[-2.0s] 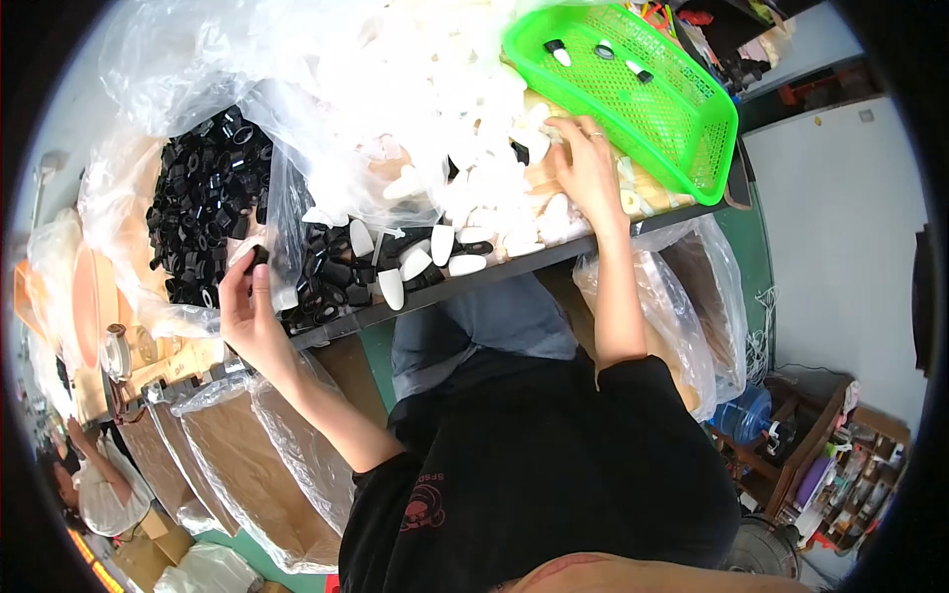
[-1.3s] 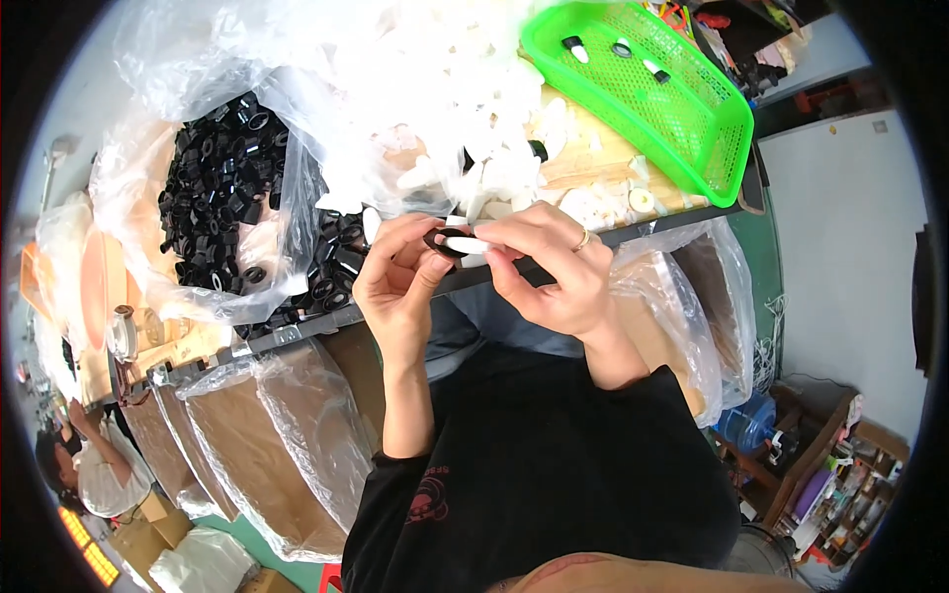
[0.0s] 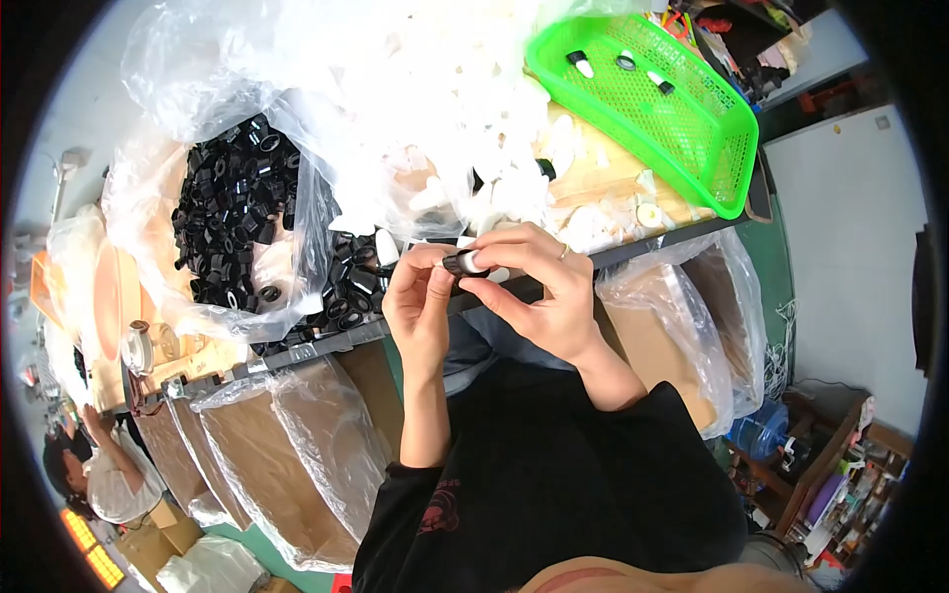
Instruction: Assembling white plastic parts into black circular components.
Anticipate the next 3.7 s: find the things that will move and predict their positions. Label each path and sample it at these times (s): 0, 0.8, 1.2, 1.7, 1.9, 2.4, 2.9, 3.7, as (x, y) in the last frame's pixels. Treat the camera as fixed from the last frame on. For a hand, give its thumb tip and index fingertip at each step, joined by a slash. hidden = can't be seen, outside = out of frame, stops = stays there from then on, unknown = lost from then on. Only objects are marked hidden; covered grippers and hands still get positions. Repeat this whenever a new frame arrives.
black oval plastic ring: (457, 264) (461, 277) (459, 276) (474, 259) (434, 254) (452, 247) (485, 272) (480, 271)
white tapered plastic part: (474, 261) (438, 278) (441, 282) (441, 276) (440, 274) (464, 264) (486, 272) (481, 274)
left hand: (443, 265)/(450, 258) (455, 286)/(454, 269) (455, 291)/(458, 274) (467, 264)/(467, 238) (426, 263)/(428, 242) (449, 259)/(443, 235) (485, 283)/(472, 256) (484, 284)/(464, 260)
right hand: (474, 279)/(482, 257) (467, 300)/(480, 275) (473, 298)/(483, 274) (499, 266)/(494, 250) (589, 180)/(584, 171) (595, 172)/(594, 162) (510, 279)/(517, 266) (505, 279)/(504, 269)

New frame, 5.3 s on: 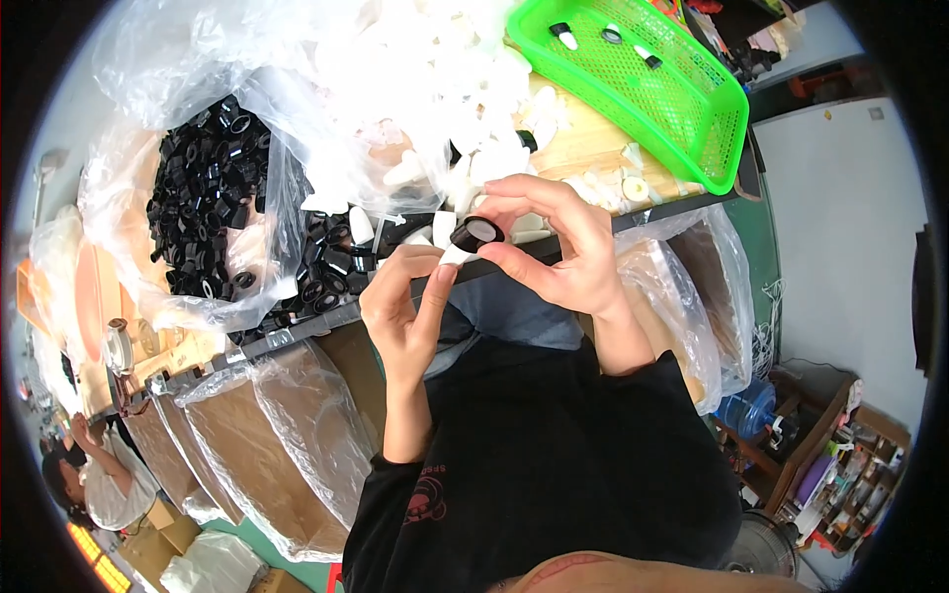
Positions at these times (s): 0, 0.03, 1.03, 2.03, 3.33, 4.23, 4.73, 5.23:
black oval plastic ring: (476, 234) (477, 234) (460, 257) (415, 241) (420, 241) (629, 81) stops
white tapered plastic part: (454, 256) (455, 256) (446, 270) (415, 243) hidden (626, 72) stops
black oval plastic ring: hidden hidden hidden hidden hidden hidden (265, 229) (447, 238)
white tapered plastic part: hidden hidden hidden hidden hidden hidden (553, 145) (480, 230)
left hand: (449, 266)/(444, 265) (447, 267)/(442, 266) (447, 277)/(438, 261) (418, 256)/(400, 231) (417, 248)/(405, 216) (222, 227)/(207, 210) (265, 246)/(255, 231) (439, 252)/(430, 216)
right hand: (483, 256)/(490, 185) (484, 256)/(492, 184) (473, 273)/(477, 249) (551, 151)/(545, 143) (432, 248)/(420, 229) (654, 120)/(672, 97) (559, 142)/(558, 129) (495, 235)/(510, 212)

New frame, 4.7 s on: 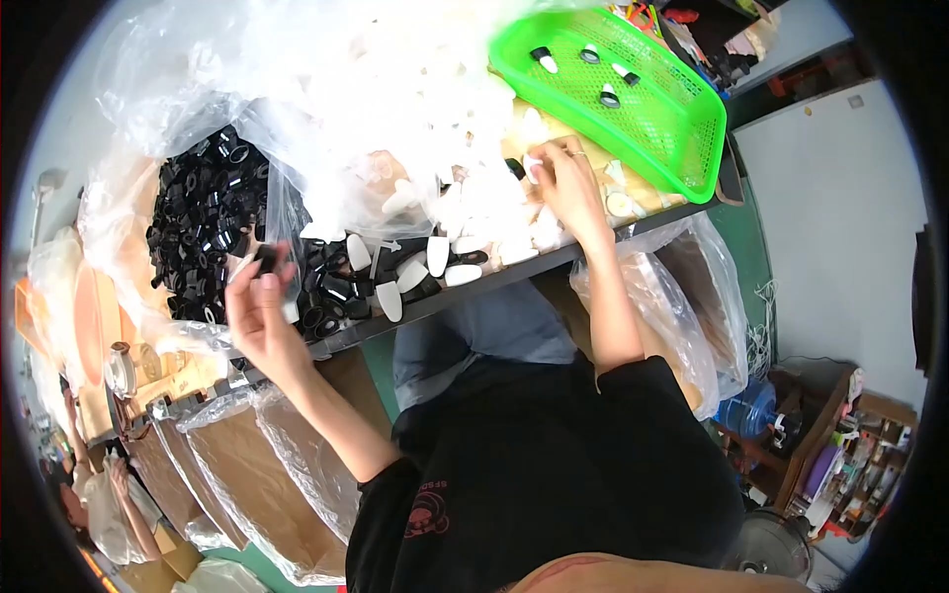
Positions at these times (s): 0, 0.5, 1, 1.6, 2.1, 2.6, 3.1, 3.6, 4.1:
black oval plastic ring: (265, 259) (437, 262) (442, 266) (433, 271) (441, 272) (448, 273) (447, 280) (448, 295) (440, 261)
white tapered plastic part: (534, 168) (467, 254) (449, 267) (452, 266) (446, 273) (439, 283) (431, 293) (440, 288) (447, 284)
left hand: (266, 275)/(255, 261) (430, 276)/(420, 243) (437, 278)/(434, 246) (430, 282)/(415, 240) (429, 282)/(419, 247) (444, 281)/(443, 283) (453, 297)/(445, 290) (455, 309)/(445, 295) (430, 267)/(421, 262)
right hand: (539, 164)/(538, 151) (481, 257)/(493, 235) (459, 272)/(469, 259) (449, 293)/(464, 251) (451, 292)/(461, 269) (458, 289)/(459, 269) (460, 296)/(460, 274) (457, 314)/(460, 291) (471, 242)/(469, 217)

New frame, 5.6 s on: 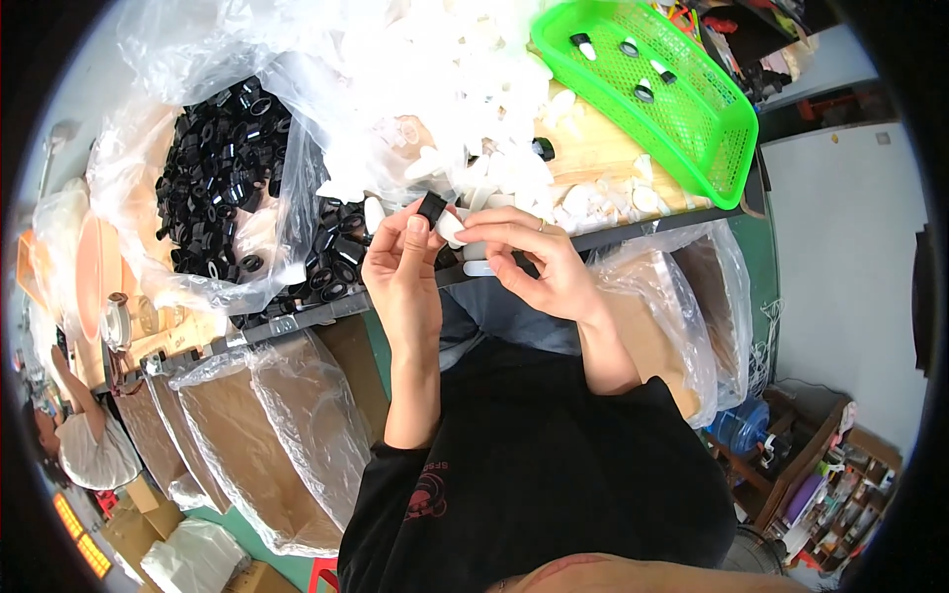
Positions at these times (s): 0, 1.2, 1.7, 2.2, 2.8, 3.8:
black oval plastic ring: (432, 209) (479, 241) (478, 252) (488, 244) (463, 240) (444, 221)
white tapered plastic part: (449, 228) (480, 237) hidden hidden hidden hidden
right hand: (493, 259)/(464, 238) (504, 249)/(513, 229) (501, 255)/(501, 240) (509, 251)/(499, 241) (489, 238)/(477, 231) (456, 245)/(448, 231)

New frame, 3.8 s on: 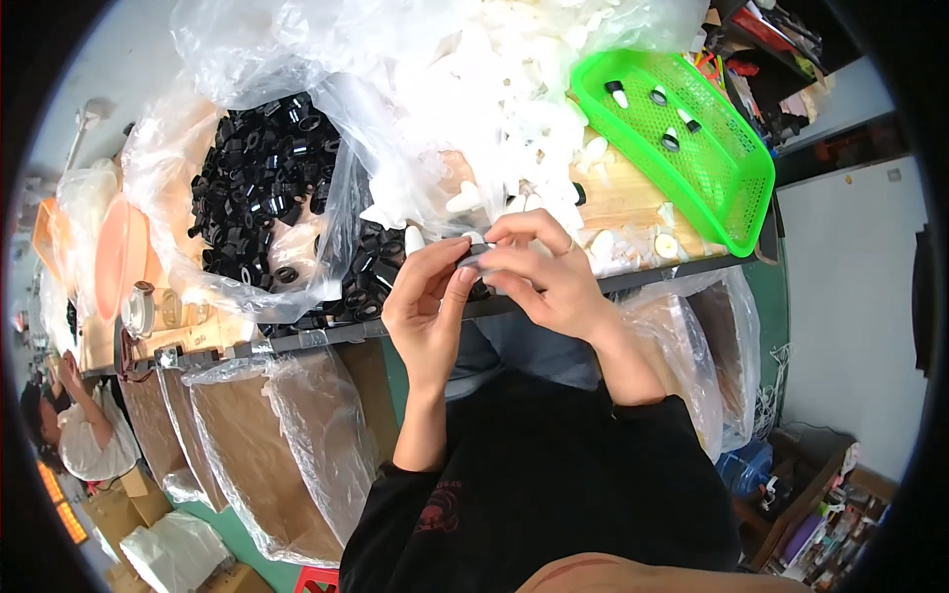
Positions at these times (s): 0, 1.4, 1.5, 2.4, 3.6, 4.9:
black oval plastic ring: (476, 255) (679, 121) stops
black oval plastic ring: hidden (306, 212) (300, 213) (464, 247) (493, 261) (518, 254)
white tapered plastic part: hidden hidden hidden (585, 201) (517, 267) (498, 264)
left hand: (472, 270)/(462, 244) (303, 217)/(299, 201) (296, 221)/(292, 204) (449, 254)/(455, 216) (481, 278)/(480, 255) (478, 257)/(484, 267)
right hand: (494, 281)/(489, 267) (605, 176)/(595, 152) (604, 177)/(594, 152) (580, 204)/(596, 200) (516, 274)/(530, 265) (519, 276)/(526, 250)

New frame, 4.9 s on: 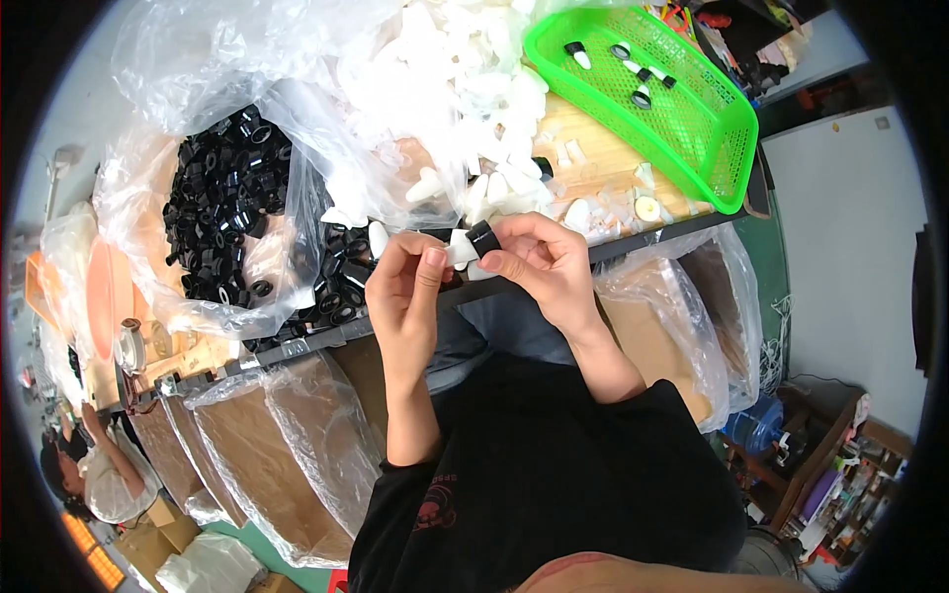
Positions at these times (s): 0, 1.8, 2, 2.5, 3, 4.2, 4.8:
black oval plastic ring: (482, 239) (482, 246) (474, 256) (475, 261) (447, 255) (479, 266) (479, 269)
white tapered plastic part: (461, 252) (459, 265) (450, 270) (440, 272) (445, 258) hidden hidden
left hand: (438, 248)/(447, 257) (461, 269)/(468, 262) (454, 272)/(460, 263) (468, 273)/(466, 245) (447, 270)/(437, 243) (483, 281)/(464, 250) (481, 280)/(470, 253)
right hand: (485, 262)/(491, 233) (489, 276)/(495, 254) (484, 278)/(492, 257) (482, 276)/(489, 243) (575, 157)/(582, 147) (490, 274)/(497, 265) (497, 270)/(487, 266)

